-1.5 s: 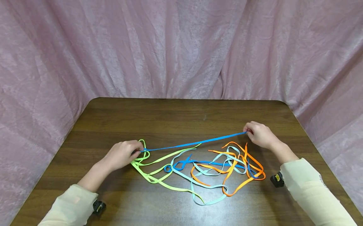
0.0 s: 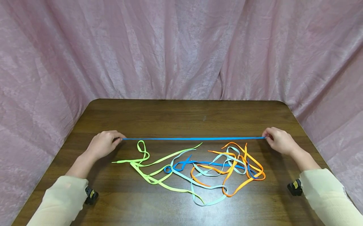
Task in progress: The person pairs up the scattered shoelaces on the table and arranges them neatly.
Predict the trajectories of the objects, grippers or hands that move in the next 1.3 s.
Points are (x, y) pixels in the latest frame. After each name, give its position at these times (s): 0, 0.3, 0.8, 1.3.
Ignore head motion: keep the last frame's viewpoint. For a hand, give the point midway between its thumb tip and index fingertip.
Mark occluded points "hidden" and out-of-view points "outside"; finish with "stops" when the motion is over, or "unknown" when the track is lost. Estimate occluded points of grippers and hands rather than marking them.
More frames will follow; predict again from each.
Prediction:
blue shoelace: (194, 139) (194, 140) (193, 136) (192, 128)
left hand: (122, 138) (121, 140) (120, 135) (120, 127)
right hand: (263, 137) (264, 138) (263, 136) (260, 128)

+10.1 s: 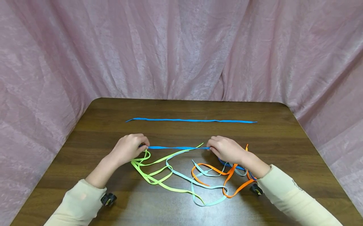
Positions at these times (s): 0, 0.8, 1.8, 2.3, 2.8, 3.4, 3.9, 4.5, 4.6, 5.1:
blue shoelace: (196, 148) (196, 144) (192, 146) (189, 146) (183, 145) (185, 145) (189, 145) (190, 145) (191, 145) (192, 139)
left hand: (146, 147) (135, 142) (121, 142) (116, 141) (108, 139) (108, 143) (112, 144) (114, 145) (114, 144) (118, 137)
right hand: (207, 149) (219, 146) (241, 150) (246, 151) (250, 150) (259, 146) (261, 145) (264, 144) (264, 143) (262, 138)

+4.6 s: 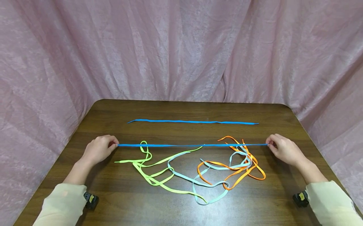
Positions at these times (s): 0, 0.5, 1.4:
blue shoelace: (192, 146) (193, 140) (193, 128)
left hand: (116, 145) (119, 138) (123, 125)
right hand: (266, 144) (264, 139) (261, 128)

